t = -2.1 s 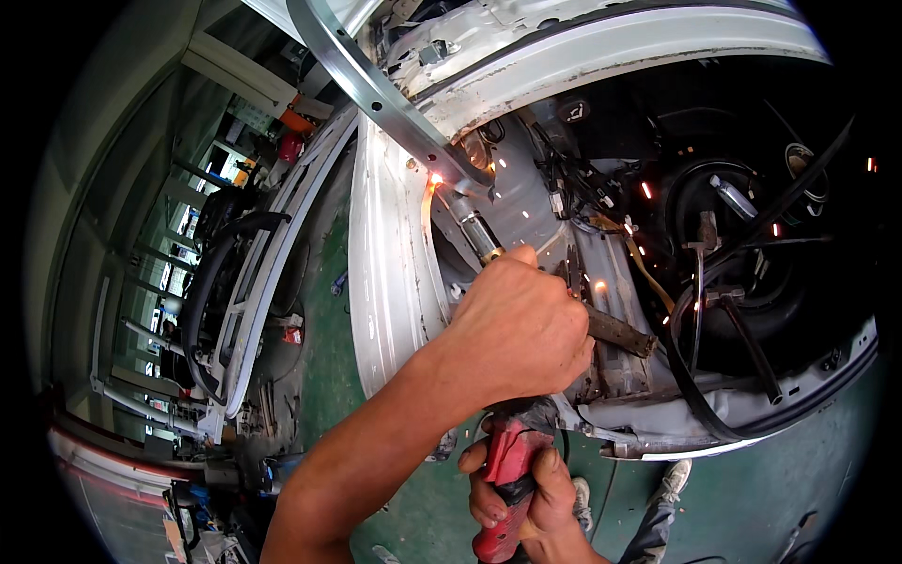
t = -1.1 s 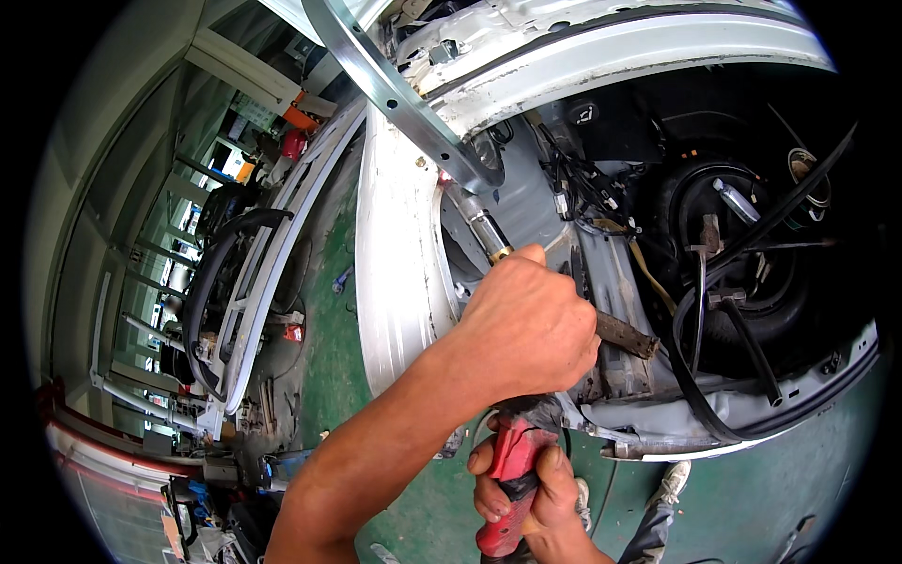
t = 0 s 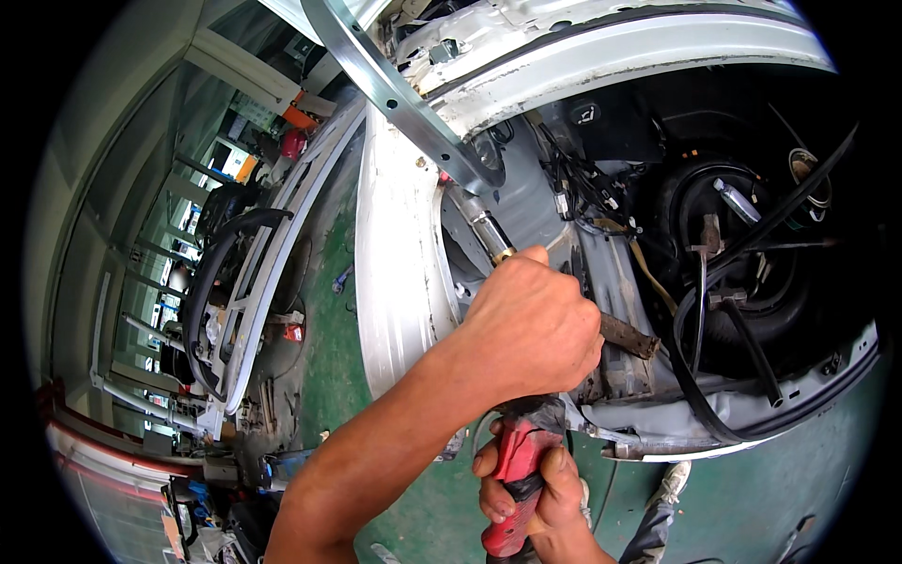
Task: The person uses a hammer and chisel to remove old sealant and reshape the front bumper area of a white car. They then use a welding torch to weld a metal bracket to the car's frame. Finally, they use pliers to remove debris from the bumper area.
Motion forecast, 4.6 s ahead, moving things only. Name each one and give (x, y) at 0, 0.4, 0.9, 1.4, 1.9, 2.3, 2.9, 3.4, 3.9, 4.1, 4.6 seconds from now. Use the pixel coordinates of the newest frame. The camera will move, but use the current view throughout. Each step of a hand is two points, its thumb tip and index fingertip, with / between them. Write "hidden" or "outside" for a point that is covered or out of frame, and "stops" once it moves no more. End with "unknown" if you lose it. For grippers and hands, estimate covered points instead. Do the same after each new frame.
welding torch with red handle: (524, 433) (524, 432) (522, 432) (522, 432) (530, 437) (529, 439) (652, 428) (679, 373) (665, 385) (666, 385) (666, 375)
left hand: (591, 342)/(550, 337) (592, 337)/(550, 335) (593, 337)/(548, 335) (589, 339)/(545, 338) (592, 355)/(552, 351) (588, 358)/(551, 353) (526, 399)/(509, 352) (473, 376)/(437, 338) (461, 394)/(439, 356) (464, 391)/(442, 353) (483, 391)/(450, 354)
right hand: (566, 451)/(489, 423) (569, 449)/(489, 423) (568, 449)/(492, 422) (566, 452)/(491, 423) (564, 462)/(492, 435) (562, 465)/(487, 443) (634, 478)/(623, 462) (667, 408)/(670, 393) (654, 414)/(662, 404) (653, 413)/(663, 401) (659, 397)/(660, 388)

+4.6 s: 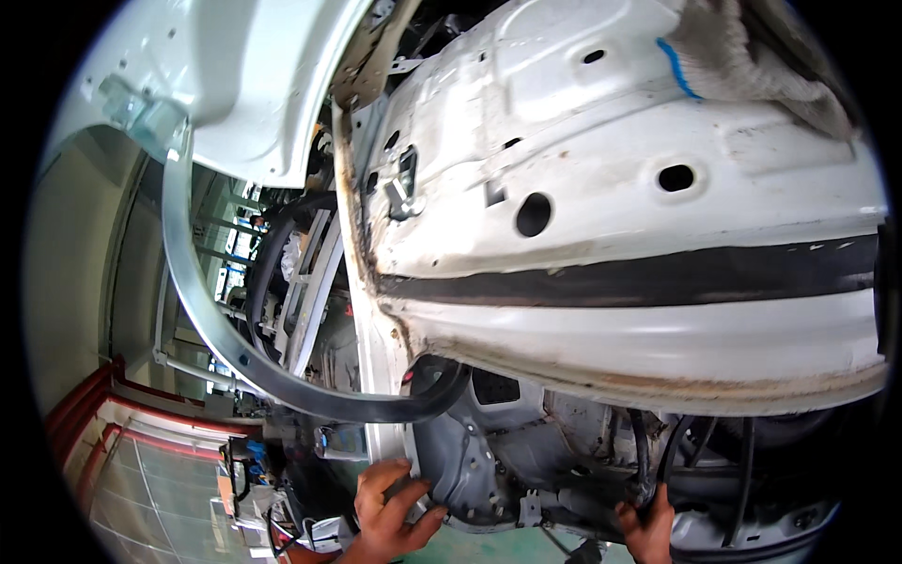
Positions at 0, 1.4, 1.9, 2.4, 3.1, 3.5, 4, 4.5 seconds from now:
welding torch with red handle: (643, 486) (625, 514) (615, 513) (610, 527) stops
body hammer with steel handle: (726, 387) (726, 387) (726, 387) (726, 387) (734, 381) (746, 366) (799, 336) (752, 434)
left hand: (447, 508)/(424, 483) (422, 552)/(426, 524) (423, 549)/(425, 521) (418, 528)/(413, 512) (437, 521)/(429, 515) (435, 523)/(425, 516) (434, 528)/(422, 520) outside/(453, 563)
right hand: (628, 503)/(637, 491) (665, 490)/(676, 483) (658, 489)/(670, 481) (741, 473)/(759, 467) (708, 414)/(722, 390) (723, 407)/(733, 394) (760, 382)/(762, 379) (672, 548)/(675, 551)

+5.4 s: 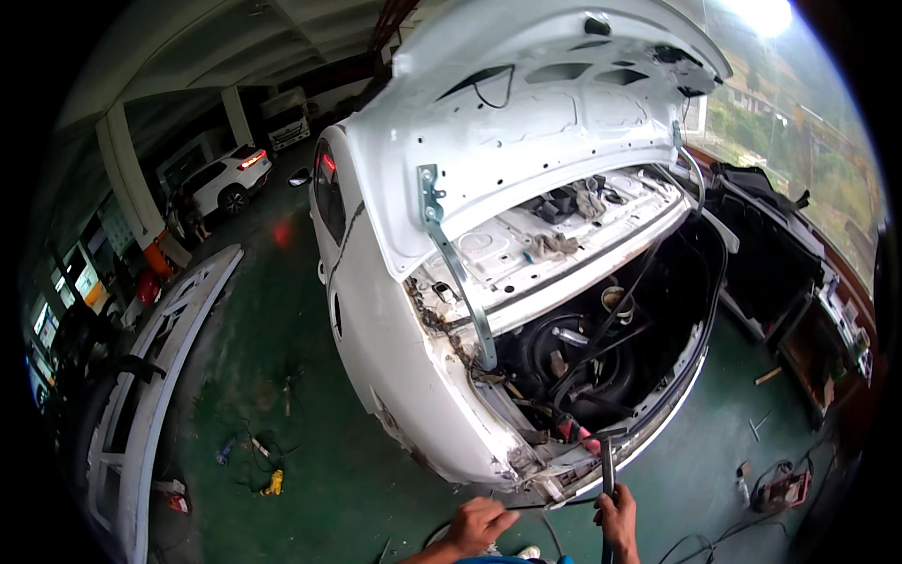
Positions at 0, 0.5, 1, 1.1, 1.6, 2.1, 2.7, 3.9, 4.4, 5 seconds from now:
body hammer with steel handle: (607, 477) (568, 436) (430, 342) (438, 343) (453, 356) (452, 381) (452, 381) (456, 402) stops
left hand: (511, 516)/(505, 516) (445, 485)/(443, 490) (444, 404)/(441, 402) (441, 404)/(439, 403) (433, 415)/(427, 412) (425, 432)/(421, 425) (419, 435)/(411, 427) stops
right hand: (603, 494)/(605, 486) (565, 460)/(576, 429) (494, 452)/(525, 434) (494, 455)/(525, 441) (473, 443)/(513, 434) (446, 434)/(487, 437) (442, 432)/(484, 438) (439, 437)/(481, 436) (433, 427)/(473, 428) (434, 425)/(474, 426)

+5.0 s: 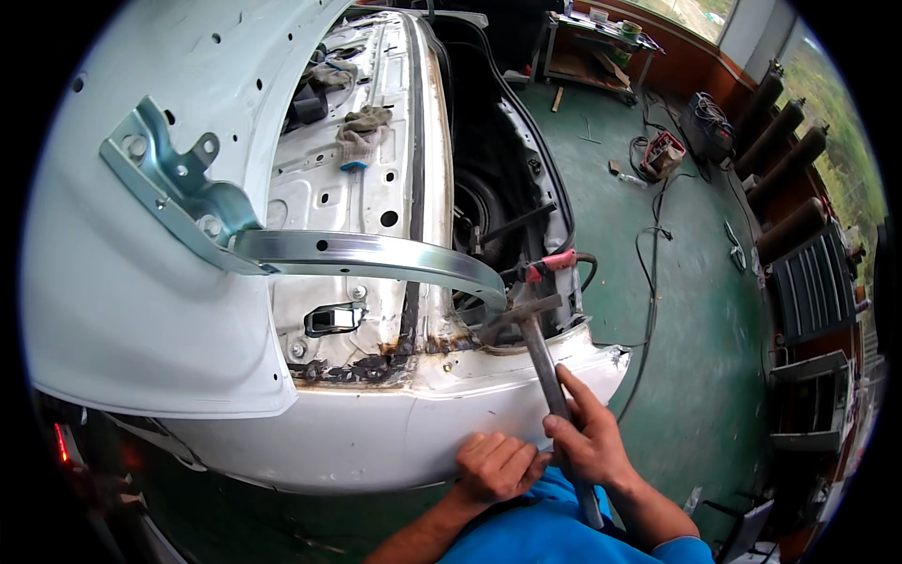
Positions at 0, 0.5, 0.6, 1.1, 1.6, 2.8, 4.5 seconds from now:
body hammer with steel handle: (550, 384) (568, 392) (592, 380) (685, 329) (661, 343) (638, 264) hidden
orange and blue pliers: hidden hidden hidden hidden (466, 365) (466, 365) (633, 340)
left hand: (547, 451)/(527, 454) (547, 451)/(528, 451) (542, 453)/(525, 452) (543, 436)/(537, 438) (477, 445)/(494, 447) (580, 229)/(537, 242) (639, 349)/(626, 349)
right hand: (544, 426)/(554, 374) (567, 430)/(576, 379) (588, 428)/(600, 372) (674, 355)/(672, 333) (653, 351)/(662, 352) (638, 272)/(640, 271) (647, 253)/(652, 252)

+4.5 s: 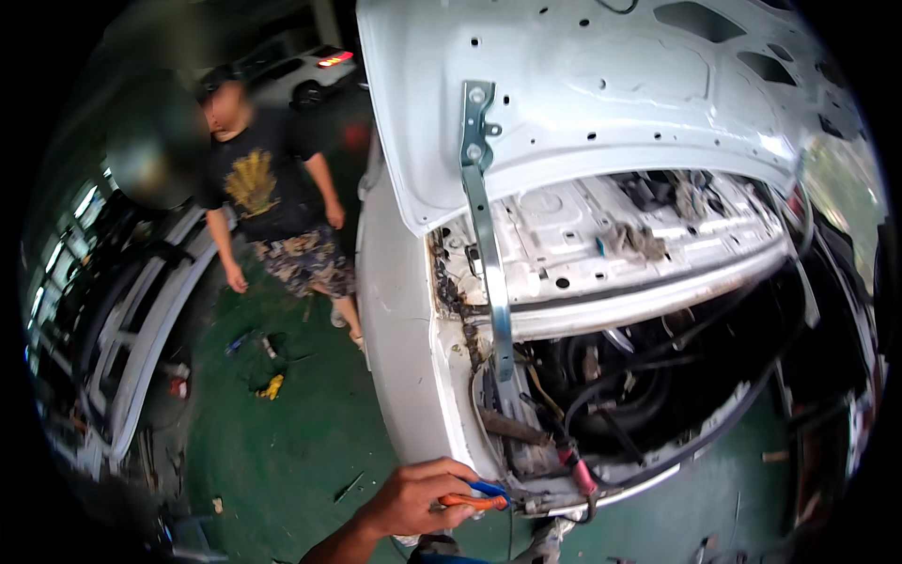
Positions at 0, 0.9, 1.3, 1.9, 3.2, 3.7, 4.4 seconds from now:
body hammer with steel handle: hidden (593, 546) (551, 555) (463, 472) (447, 419) (482, 427) (478, 431)
orange and blue pliers: (482, 496) (412, 374) (446, 329) (451, 349) (462, 347) (467, 391) (468, 382)
left hand: (472, 502)/(473, 489) (365, 355)/(391, 347) (408, 353)/(433, 333) (411, 388)/(437, 363) (441, 363)/(450, 357) (431, 434)/(446, 443) (429, 432)/(438, 436)
right hand: outside (587, 540)/(587, 545) (542, 551)/(563, 541) (433, 477)/(478, 467) (423, 416)/(477, 428) (424, 428)/(472, 444) (424, 435)/(475, 456)

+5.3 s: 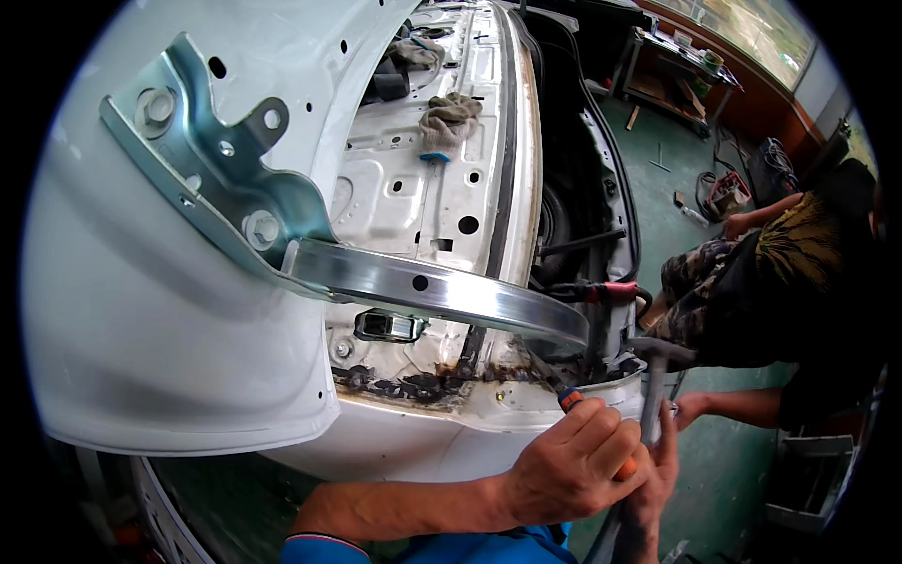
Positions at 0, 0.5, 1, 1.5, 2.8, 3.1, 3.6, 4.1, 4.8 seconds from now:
body hammer with steel handle: (651, 412) (633, 417) (657, 419) (600, 394) (614, 395) (615, 397) (648, 416) (609, 397) (616, 402)
right hand: (616, 457)/(644, 405) (626, 457)/(651, 405) (633, 454)/(665, 402) (604, 472)/(620, 424) (604, 469)/(617, 422) (606, 467)/(624, 417) (618, 459)/(645, 405) (600, 470)/(615, 417) (603, 469)/(623, 411)

